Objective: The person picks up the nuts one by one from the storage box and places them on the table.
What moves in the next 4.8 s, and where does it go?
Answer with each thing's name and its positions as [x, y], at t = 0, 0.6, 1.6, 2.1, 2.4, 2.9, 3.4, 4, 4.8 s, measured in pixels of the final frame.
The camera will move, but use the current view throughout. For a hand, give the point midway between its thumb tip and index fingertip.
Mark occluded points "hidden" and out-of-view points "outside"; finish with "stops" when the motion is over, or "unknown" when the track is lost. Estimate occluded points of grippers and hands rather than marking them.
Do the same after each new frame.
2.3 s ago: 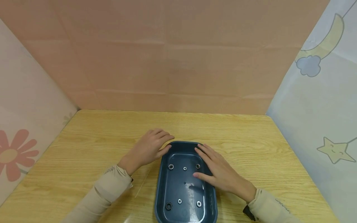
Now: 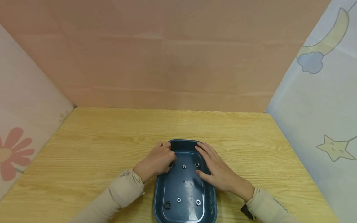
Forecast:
medium silver nut: [171, 165] [174, 163] [174, 158] [165, 149] [157, 143] [149, 140] [143, 138] [134, 136] [128, 136]
left hand: [173, 168] [178, 168] [178, 162] [169, 152] [160, 145] [153, 143] [146, 141] [137, 138] [131, 139]

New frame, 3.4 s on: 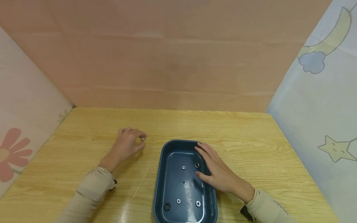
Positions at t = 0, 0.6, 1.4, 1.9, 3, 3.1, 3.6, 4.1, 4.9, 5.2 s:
medium silver nut: [143, 139] [134, 136] [128, 136] stops
left hand: [146, 141] [137, 139] [131, 139] [130, 140] [135, 136] [136, 136] [148, 136] [160, 139] [174, 147] [178, 151]

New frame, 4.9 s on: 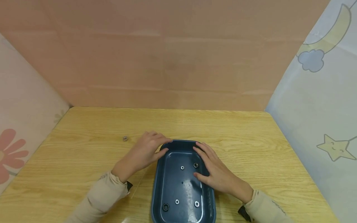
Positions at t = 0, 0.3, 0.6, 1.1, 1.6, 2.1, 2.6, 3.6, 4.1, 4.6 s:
left hand: [172, 148] [176, 151] [180, 155] [182, 158] [186, 162] [188, 166] [187, 169] [185, 173] [186, 170] [186, 168]

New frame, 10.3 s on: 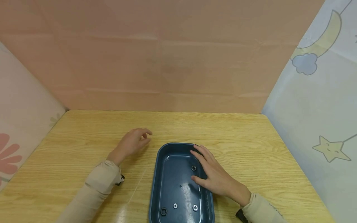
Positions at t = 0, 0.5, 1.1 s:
left hand: [152, 139] [160, 141] [166, 147]

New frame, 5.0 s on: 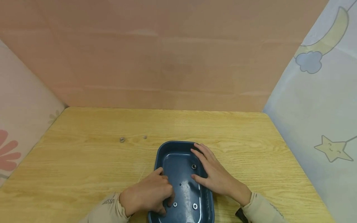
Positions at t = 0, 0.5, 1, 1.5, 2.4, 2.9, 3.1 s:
large black nut: [164, 210] [164, 210] [167, 205] [169, 199] [165, 179] [159, 171] [157, 168]
left hand: [169, 217] [167, 218] [168, 213] [171, 208] [168, 184] [161, 177] [160, 173]

